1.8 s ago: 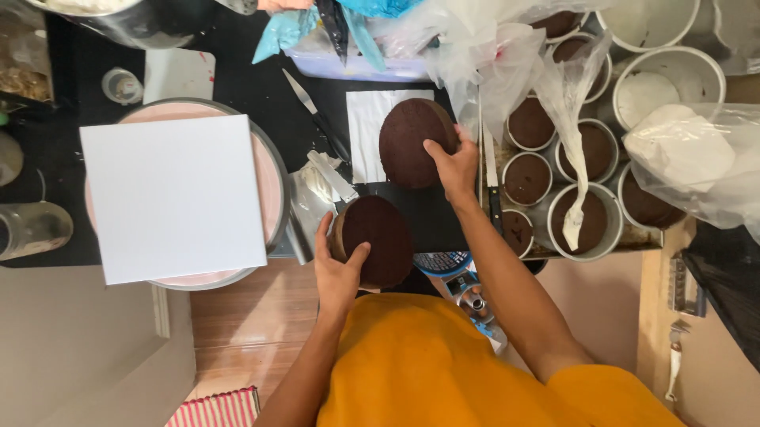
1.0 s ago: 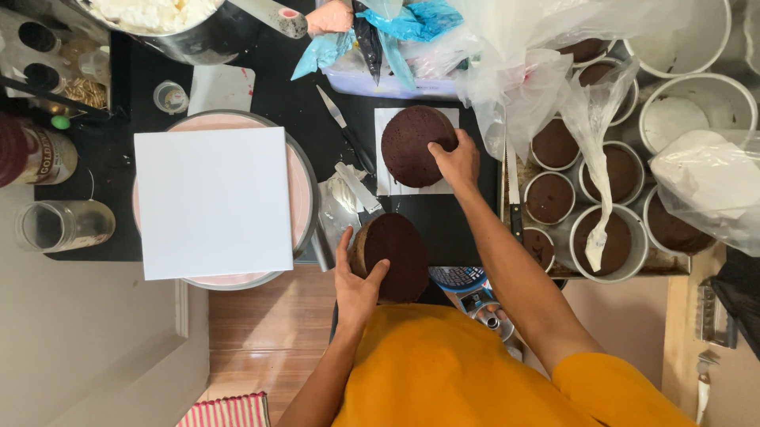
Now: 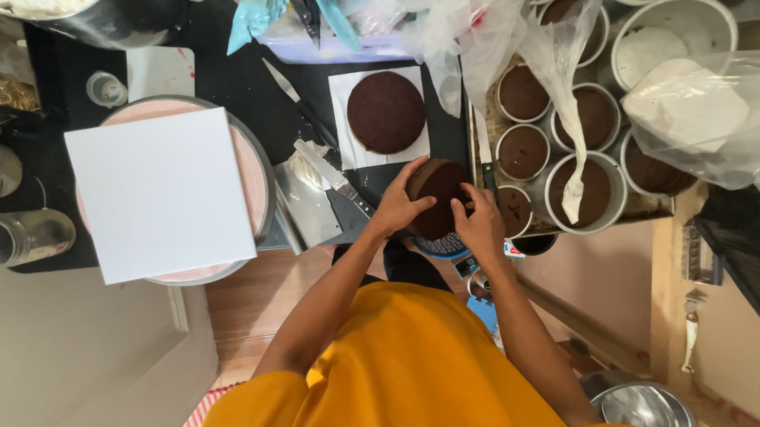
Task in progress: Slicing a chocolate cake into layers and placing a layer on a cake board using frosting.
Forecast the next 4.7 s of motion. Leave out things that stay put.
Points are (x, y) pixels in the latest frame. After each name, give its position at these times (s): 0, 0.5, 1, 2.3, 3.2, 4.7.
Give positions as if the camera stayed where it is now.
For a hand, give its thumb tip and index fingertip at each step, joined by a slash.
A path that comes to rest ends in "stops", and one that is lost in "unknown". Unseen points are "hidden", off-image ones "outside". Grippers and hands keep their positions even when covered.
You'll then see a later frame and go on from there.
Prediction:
thick round chocolate cake layer: (438, 198) (433, 193) (416, 200) stops
offset spatula with black handle: (340, 184) (340, 184) (340, 184) (359, 199) (414, 133) (257, 206)
metal bench scraper: (305, 203) (305, 203) (305, 203) (310, 216) (355, 242) (84, 316)
white square cake board: (161, 195) (161, 195) (161, 195) (161, 195) (161, 195) (176, 204)
pink cake turntable with grey rim: (176, 191) (176, 191) (176, 191) (176, 191) (176, 191) (188, 203)
left hand: (435, 200)/(429, 157) (428, 203)/(420, 158) (343, 229)/(330, 208) (292, 238)/(283, 235) (339, 277)/(332, 240) (84, 340)/(81, 304)
right hand: (455, 202)/(464, 185) (461, 199)/(461, 188) (449, 187)/(449, 163) (366, 225)/(361, 209) (422, 191)/(418, 168) (265, 244)/(254, 221)

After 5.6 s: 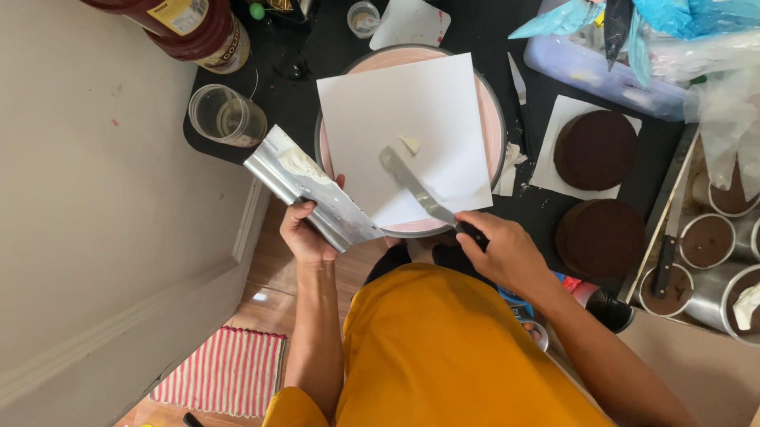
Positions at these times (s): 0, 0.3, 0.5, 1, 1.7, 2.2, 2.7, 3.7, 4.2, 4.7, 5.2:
offset spatula with black handle: (437, 209) (447, 199) (438, 181) (448, 207) (454, 168) (454, 199) (470, 175) (484, 178) (438, 200) (458, 165) (429, 196)
metal bench scraper: (311, 190) (320, 202) (327, 207) (327, 213) (295, 200) (311, 195) (357, 212) (335, 221) (319, 206) (325, 210) (323, 214)
pink cake turntable with grey rim: (410, 141) (404, 146) (405, 149) stops
left hand: (307, 204)/(312, 172) (313, 215)/(316, 181) (321, 222)/(324, 186) (322, 229)/(326, 192) (295, 219)/(301, 183) (305, 214)/(307, 196) (349, 227)/(346, 215) (327, 235)/(328, 226) (313, 225)/(315, 214) (319, 226)/(320, 220) (316, 231)/(321, 220)
right hand: (460, 237)/(458, 216) (475, 234)/(472, 207) (468, 217)/(465, 193) (476, 242)/(475, 215) (490, 189)/(484, 170) (495, 211)/(477, 191) (512, 199)/(510, 188) (523, 201)/(520, 179) (473, 225)/(466, 203) (486, 194)/(483, 173) (458, 218)/(454, 198)

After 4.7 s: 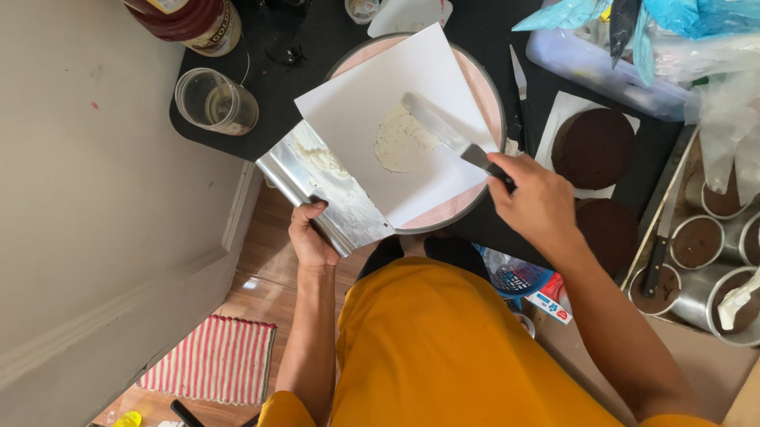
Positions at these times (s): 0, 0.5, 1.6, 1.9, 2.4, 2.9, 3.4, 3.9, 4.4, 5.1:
offset spatula with black handle: (464, 146) (433, 178) (455, 152) (443, 181) (425, 175) (463, 186) (463, 185) (487, 160) (610, 186) (627, 233)
metal bench scraper: (324, 189) (322, 193) (312, 185) (326, 192) (305, 177) (307, 175) (313, 172) (408, 179) (511, 215) (560, 262)
pink cake turntable with grey rim: (408, 134) (406, 133) (402, 130) (399, 128) (394, 124) (397, 128) (398, 130) (392, 135) stops
left hand: (317, 205)/(318, 199) (314, 210)/(319, 198) (308, 203)/(307, 191) (317, 211)/(320, 196) (300, 197)/(302, 184) (300, 194)/(305, 186) (304, 190)/(311, 174) (389, 181)/(397, 170) (486, 214)/(488, 152) (531, 256)/(543, 197)
right hand: (492, 178)/(491, 155) (462, 202)/(459, 181) (490, 178)/(488, 158) (479, 198)/(473, 180) (465, 190)/(456, 173) (507, 198)/(495, 179) (498, 205)/(491, 182) (529, 184)/(520, 160) (611, 231)/(575, 221) (617, 262)/(633, 244)

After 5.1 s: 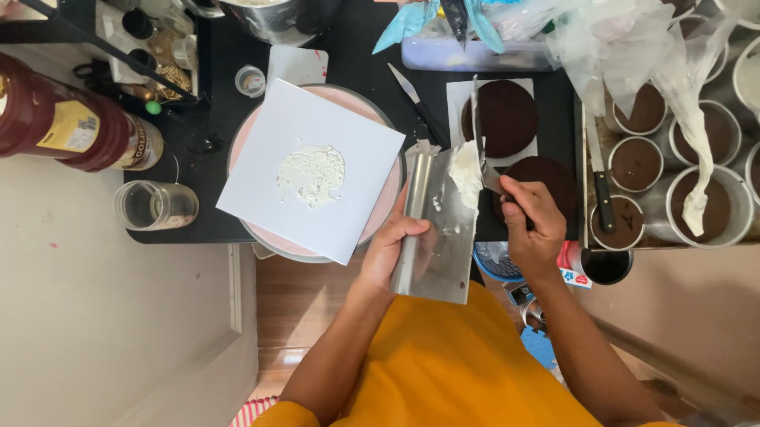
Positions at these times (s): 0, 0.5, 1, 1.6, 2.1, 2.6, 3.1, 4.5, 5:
thick round chocolate cake layer: (541, 193) (541, 193) (541, 193) (541, 193) (541, 193) (541, 193) (541, 193) (544, 195) (586, 187)
offset spatula with black handle: (488, 174) (538, 186) (529, 225) (462, 210) (448, 194) (448, 190) (452, 199) stops
metal bench scraper: (438, 223) (432, 222) (479, 232) (421, 193) (418, 183) (425, 182) stops
left hand: (422, 227)/(421, 173) (406, 224)/(402, 166) (457, 232)/(445, 185) (423, 221)/(407, 200) (397, 204)/(383, 186) (405, 191)/(392, 176) (464, 240)/(458, 208) (543, 238)/(499, 181) (587, 235)/(499, 177)
right hand: (502, 201)/(506, 181) (561, 219)/(551, 203) (533, 245)/(512, 248) (473, 241)/(483, 227) (458, 219)/(465, 200) (459, 222)/(470, 199) (524, 214)/(553, 185) (582, 165)/(574, 166) (637, 151)/(578, 137)

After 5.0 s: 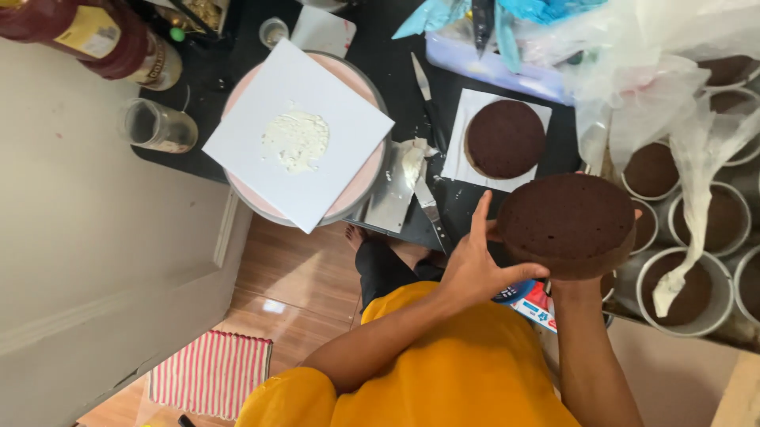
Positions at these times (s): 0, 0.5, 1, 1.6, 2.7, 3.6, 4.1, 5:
thick round chocolate cake layer: (565, 225) (431, 187) (326, 155) (296, 132) (295, 104) (303, 108) (293, 127) (296, 136)
white square cake board: (298, 135) (298, 135) (298, 135) (298, 135) (299, 109) (304, 105) (291, 133) (291, 133)
pink cake turntable with grey rim: (305, 139) (305, 139) (305, 139) (305, 139) (303, 105) (309, 101) (293, 128) (293, 128)
left hand: (541, 272)/(480, 189) (414, 246)/(415, 226) (326, 234)/(309, 188) (278, 188)/(243, 139) (251, 104)/(244, 77) (264, 106)/(260, 89) (189, 92)/(237, 85) (274, 126)/(267, 103)
right hand: (632, 205)/(579, 173) (503, 142)/(458, 138) (369, 103)/(347, 116) (343, 108)/(359, 108) (340, 109)/(353, 87) (339, 107)/(350, 92) (383, 119)/(388, 99) (344, 136)/(342, 113)

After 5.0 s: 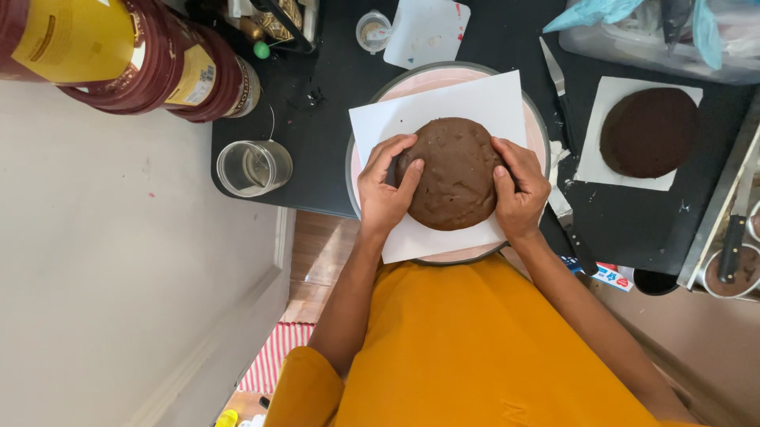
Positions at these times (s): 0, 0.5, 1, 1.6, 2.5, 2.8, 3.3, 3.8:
thick round chocolate cake layer: (451, 173) (434, 177) (435, 176) (445, 163) (449, 156) stops
white square cake board: (442, 166) (442, 166) (442, 166) (441, 155) (456, 155) stops
pink cake turntable with grey rim: (448, 164) (448, 164) (448, 164) (446, 156) (462, 156) stops
left hand: (421, 162)/(414, 138) (382, 169)/(373, 129) (356, 172)/(365, 125) (492, 182)/(488, 125) (672, 191)/(675, 190) (637, 215)/(634, 201) (523, 218)/(513, 182) (560, 231)/(557, 194)
right hand: (499, 166)/(497, 141) (457, 177)/(466, 123) (392, 188)/(394, 131) (659, 173)/(601, 124) (699, 263)/(732, 244) (691, 259)/(683, 226) (660, 212)/(636, 236) outside

